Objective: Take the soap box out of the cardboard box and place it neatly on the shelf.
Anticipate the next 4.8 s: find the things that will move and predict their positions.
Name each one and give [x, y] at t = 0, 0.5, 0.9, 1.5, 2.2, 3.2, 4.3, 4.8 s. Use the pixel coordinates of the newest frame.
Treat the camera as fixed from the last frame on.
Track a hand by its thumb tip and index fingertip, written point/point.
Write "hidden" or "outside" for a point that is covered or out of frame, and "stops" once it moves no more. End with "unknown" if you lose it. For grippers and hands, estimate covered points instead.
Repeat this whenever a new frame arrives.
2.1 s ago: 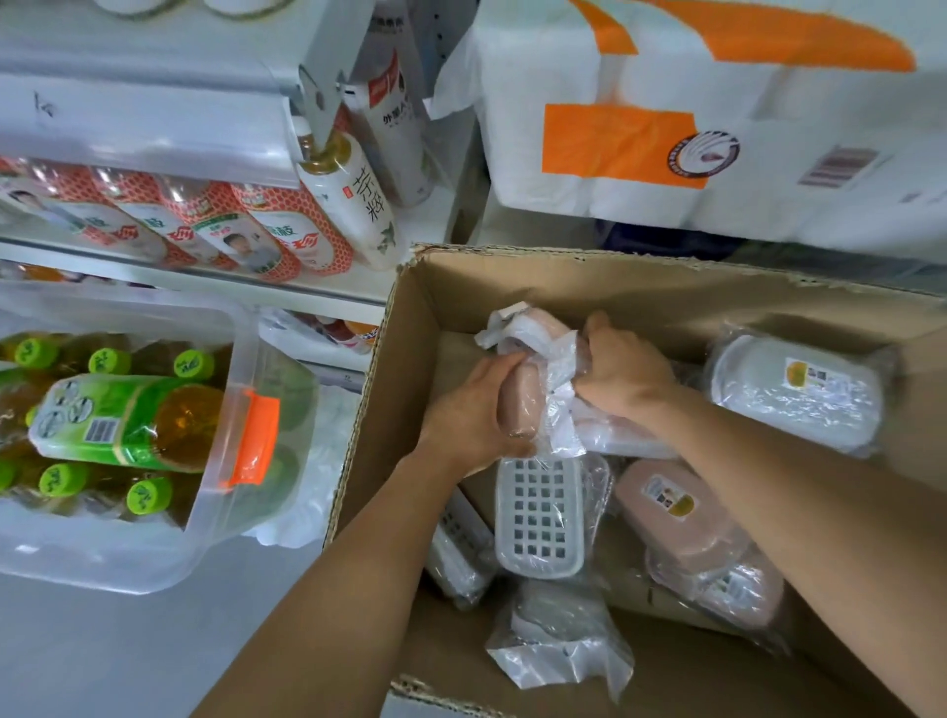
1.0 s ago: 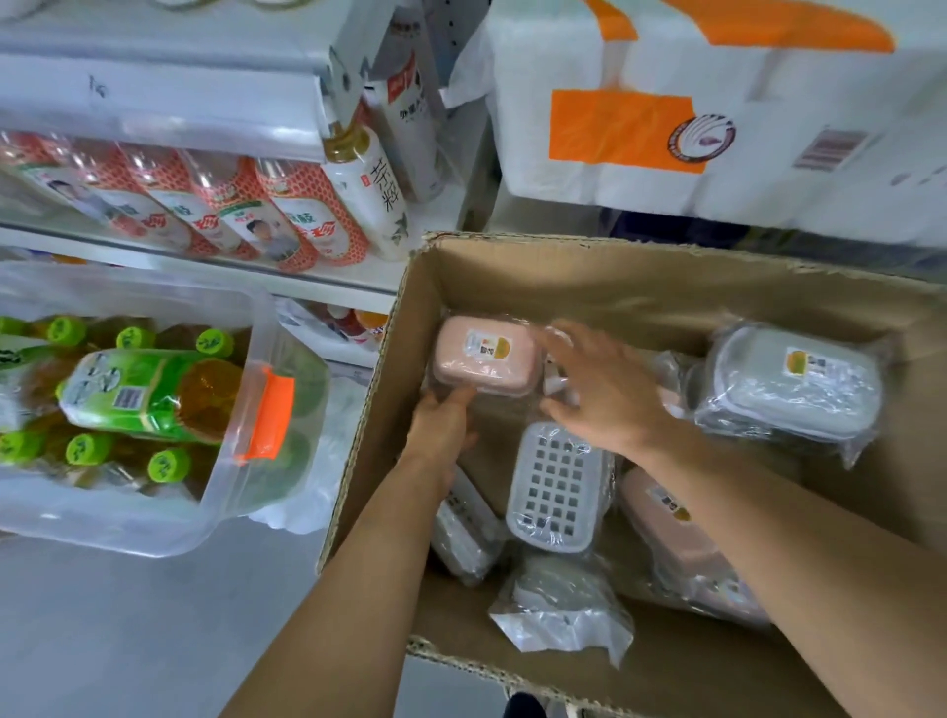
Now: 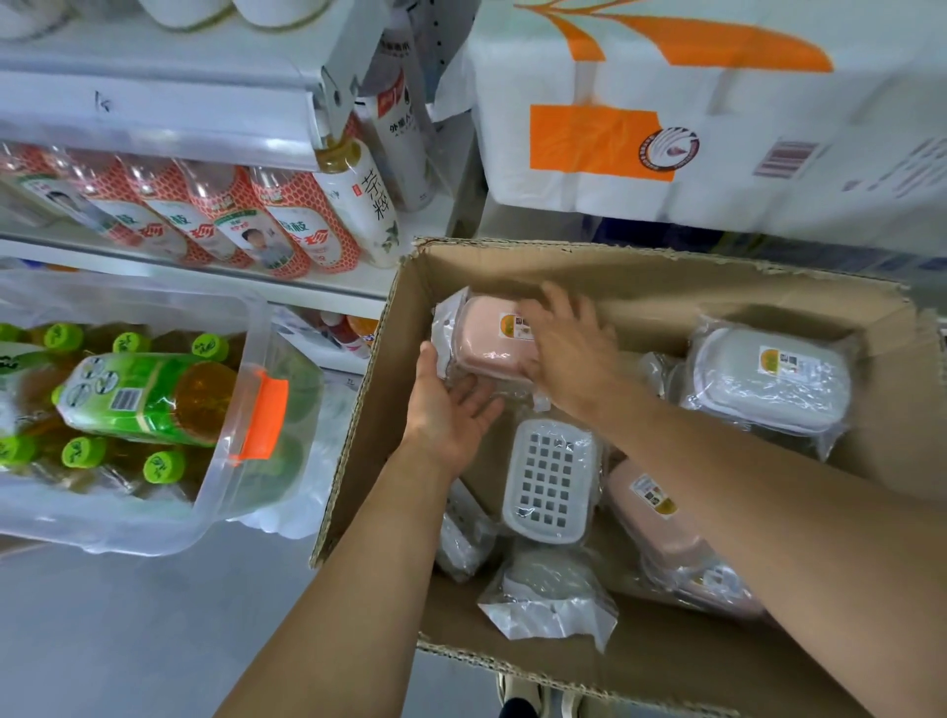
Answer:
pink soap box in plastic wrap: [499, 336] [474, 336] stops
pink soap box in plastic wrap: [657, 511] [657, 511] [659, 495] [580, 345] [482, 321] stops
pink soap box in plastic wrap: [715, 583] [715, 583] [715, 583] [715, 583] [693, 549] [543, 438] [454, 449] [484, 441]
grey soap box with white grid base: [550, 480] [550, 480] [556, 480] [479, 473] [476, 473] [465, 468] [542, 436] [696, 491]
grey soap box with white grid base: [547, 583] [547, 583] [547, 583] [547, 583] [547, 583] [547, 583] [547, 583] [599, 534]
left hand: [435, 344]/[467, 362] [456, 350]/[466, 356] [571, 500]/[513, 451] [494, 491]/[477, 476] [495, 486]/[479, 479] [491, 486]/[480, 467] [431, 415]/[489, 435] [570, 504]/[574, 452]
right hand: [527, 363]/[522, 303] [588, 368]/[587, 337] [631, 534]/[666, 449] [572, 403]/[605, 302] [684, 597]/[689, 503] [543, 412]/[517, 440] [548, 468]/[556, 418] [721, 475]/[713, 476]

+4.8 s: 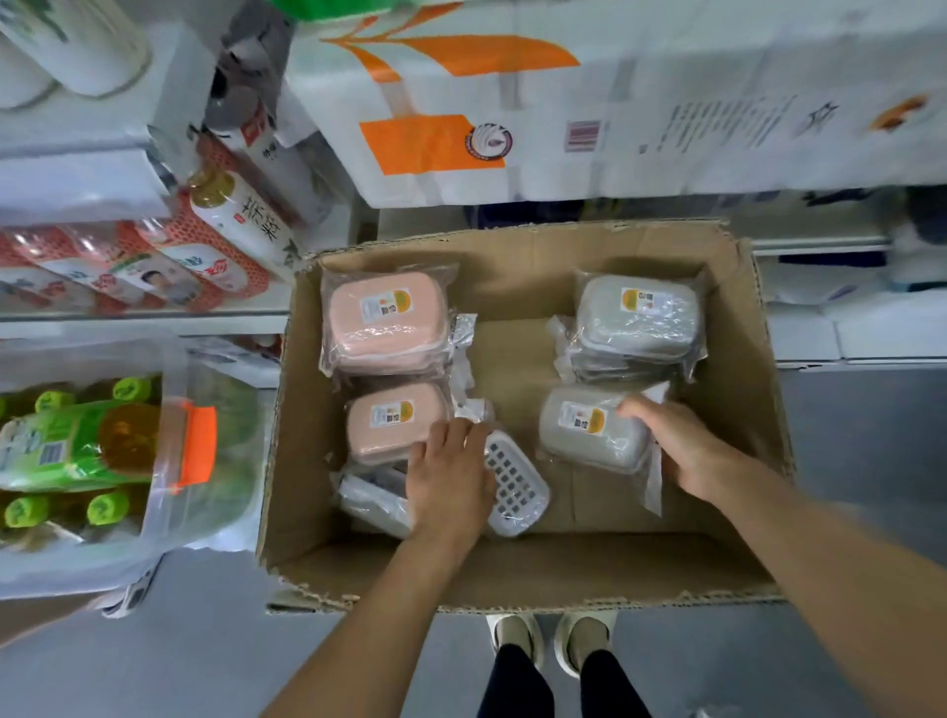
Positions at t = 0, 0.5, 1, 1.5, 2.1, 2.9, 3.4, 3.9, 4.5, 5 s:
pink soap box in plastic wrap: [388, 315] [388, 315] [388, 315] [388, 315] [388, 315] [391, 317] [538, 230] hidden hidden hidden
pink soap box in plastic wrap: [397, 422] [397, 422] [397, 422] [397, 422] [397, 422] [397, 427] [402, 374] hidden hidden hidden
grey soap box with white grid base: [507, 483] [524, 483] [589, 426] [622, 420] hidden hidden hidden hidden hidden hidden
grey soap box with white grid base: [376, 500] [376, 500] [376, 500] [426, 504] [613, 395] [632, 411] stops
left hand: [489, 464]/[487, 418] [495, 460]/[512, 439] [489, 494]/[485, 467] [431, 539]/[450, 489] [533, 425]/[512, 414] [381, 430]/[400, 378] [439, 417]/[385, 326] unknown
right hand: [609, 412]/[610, 414] [589, 430]/[585, 416] [583, 462]/[585, 389] [597, 454]/[595, 408] [614, 436]/[608, 345] [415, 343]/[395, 265] [542, 301]/[580, 175] unknown

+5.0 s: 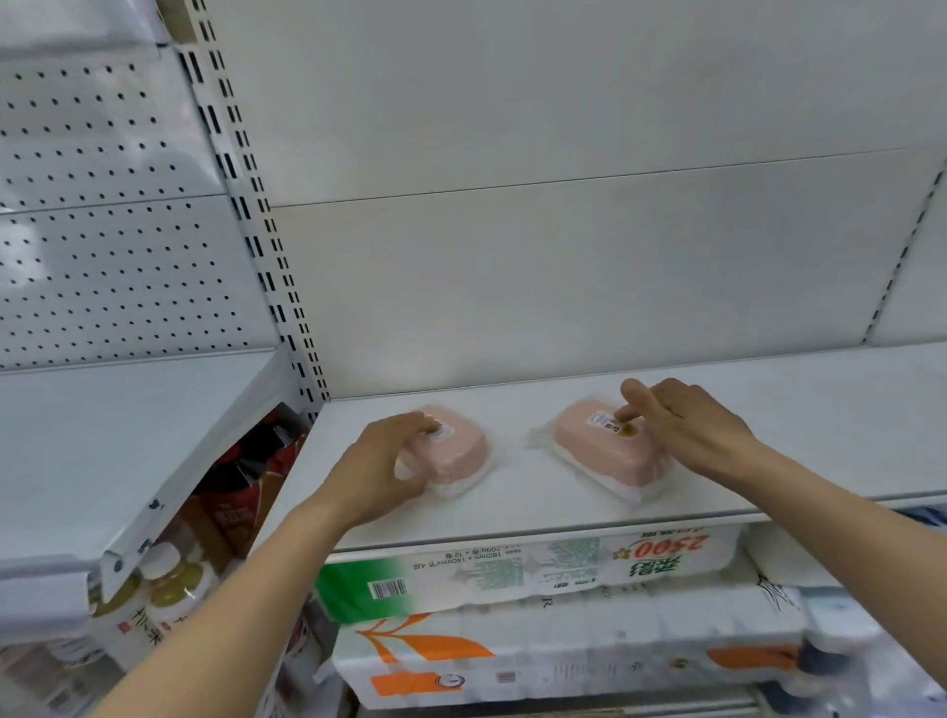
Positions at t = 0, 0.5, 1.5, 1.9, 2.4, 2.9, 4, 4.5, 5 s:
pink soap box in plastic wrap: outside outside outside outside outside outside [345, 707] [436, 455] [455, 451]
pink soap box in plastic wrap: [610, 443] [592, 397] [443, 362] stops
pink soap box in plastic wrap: [442, 447] [452, 408] [447, 405] [447, 405] [447, 405] [447, 405] [447, 405] hidden hidden
pink soap box in plastic wrap: hidden hidden hidden outside outside outside outside [609, 482] [580, 397]
left hand: [422, 479]/[436, 423] [443, 423]/[433, 403] [438, 434]/[423, 393] [376, 620]/[365, 552] outside outside outside/[310, 671] [433, 518]/[407, 418] [470, 414]/[461, 379]
right hand: [625, 376]/[618, 424] [589, 407]/[603, 368] [445, 365]/[446, 327] [441, 565]/[437, 514] outside outside outside/[513, 671] [601, 516]/[631, 452] [573, 446]/[594, 378]

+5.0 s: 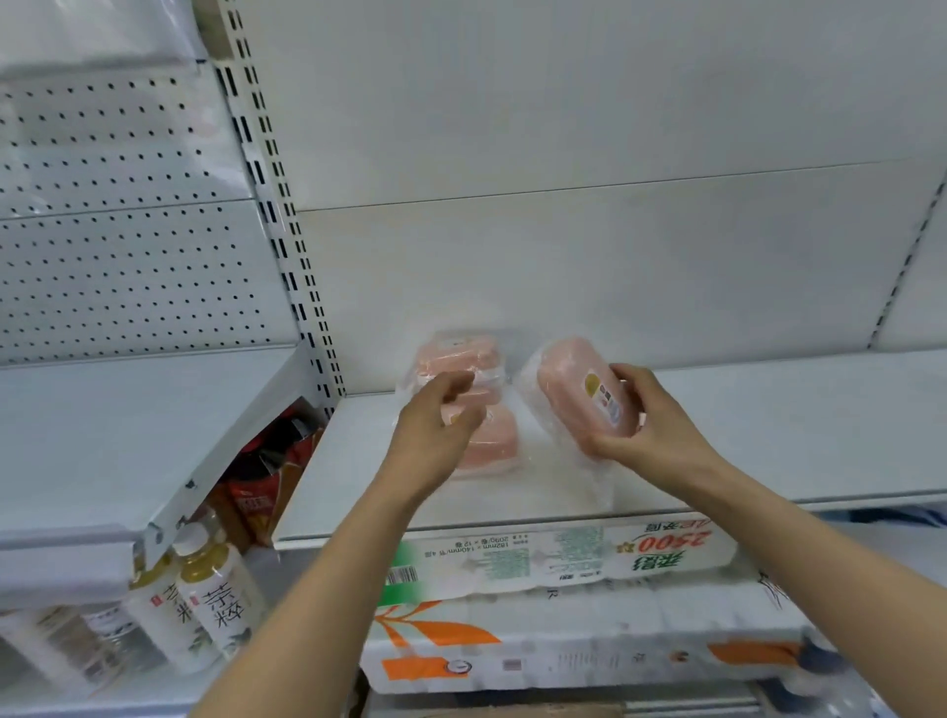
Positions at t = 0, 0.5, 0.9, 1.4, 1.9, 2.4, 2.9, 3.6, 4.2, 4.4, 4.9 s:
pink soap box in plastic wrap: hidden hidden hidden hidden hidden hidden outside outside outside [347, 689] [345, 431]
pink soap box in plastic wrap: outside outside outside outside outside outside outside outside [444, 686] [444, 603] [480, 321]
pink soap box in plastic wrap: [586, 391] [463, 375] [460, 390] [451, 394] [458, 397] stops
left hand: [482, 407]/[474, 375] [432, 368]/[422, 351] [385, 365]/[361, 360] [420, 456]/[390, 395] [374, 638]/[360, 575] outside outside outside outside/[325, 677] outside/[331, 615] [369, 408]/[334, 402]
right hand: [579, 438]/[600, 375] [485, 420]/[534, 314] [477, 423]/[459, 366] [480, 443]/[461, 388] [449, 611]/[444, 557] outside outside outside outside/[478, 637] [466, 644]/[479, 554] [492, 349]/[510, 299]

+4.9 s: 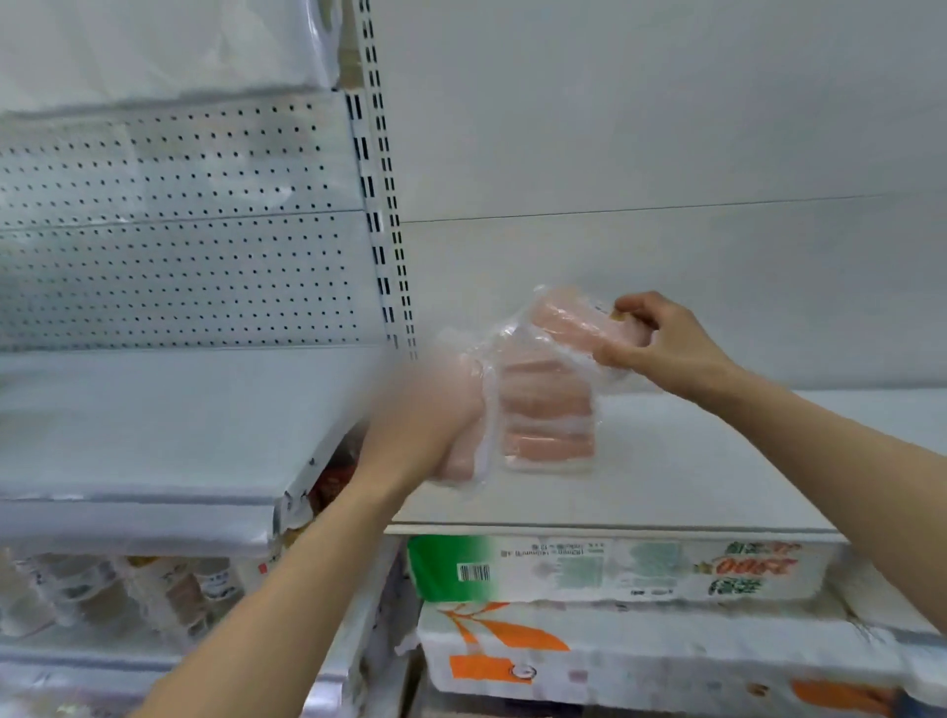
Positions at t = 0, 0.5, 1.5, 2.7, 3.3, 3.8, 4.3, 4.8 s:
pink soap box in plastic wrap: [459, 422] [451, 356] [543, 364] hidden hidden hidden [543, 366] [543, 366]
pink soap box in plastic wrap: [584, 329] [536, 331] stops
grey soap box with white grid base: outside outside outside outside outside outside [759, 694] [823, 444]
grey soap box with white grid base: outside outside outside outside outside outside [549, 629] [698, 478]
left hand: [485, 402]/[446, 395] [461, 328]/[404, 329] [542, 450]/[504, 359] outside outside outside [556, 697]/[506, 595] [703, 534]/[640, 443]
right hand: [595, 355]/[610, 310] [543, 334]/[545, 315] [561, 359]/[579, 317] outside outside outside outside/[748, 614] [814, 487]/[810, 421]

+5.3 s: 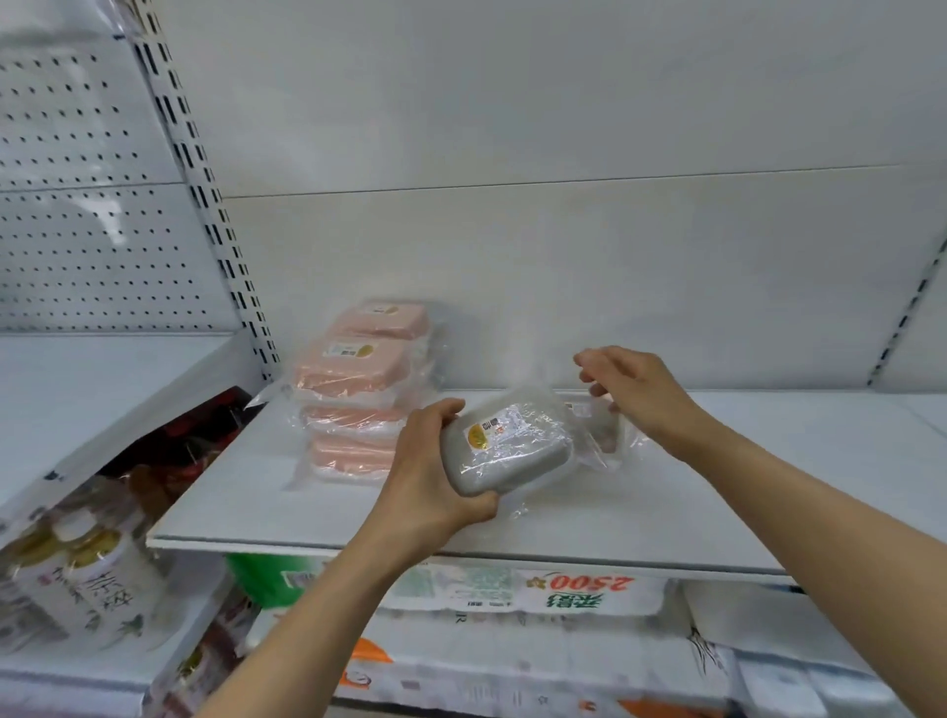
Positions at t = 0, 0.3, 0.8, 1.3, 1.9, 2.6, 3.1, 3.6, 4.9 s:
grey soap box with white grid base: outside outside outside outside outside outside outside outside [476, 445]
grey soap box with white grid base: [589, 425] [589, 425] [589, 425] [527, 401] stops
grey soap box with white grid base: [507, 446] [560, 371] [563, 387] [524, 363] [518, 368] stops
grey soap box with white grid base: outside outside outside outside outside outside outside outside [516, 323]
left hand: [498, 502]/[465, 403] [528, 410]/[481, 323] [536, 441]/[503, 377] [516, 419]/[476, 367] [485, 536]/[461, 450] outside outside outside [490, 499]/[444, 428]
right hand: [580, 358]/[573, 369] [579, 361]/[588, 335] [584, 369]/[615, 368] [548, 412]/[537, 345] [537, 492]/[546, 446] outside outside outside [542, 344]/[536, 301]

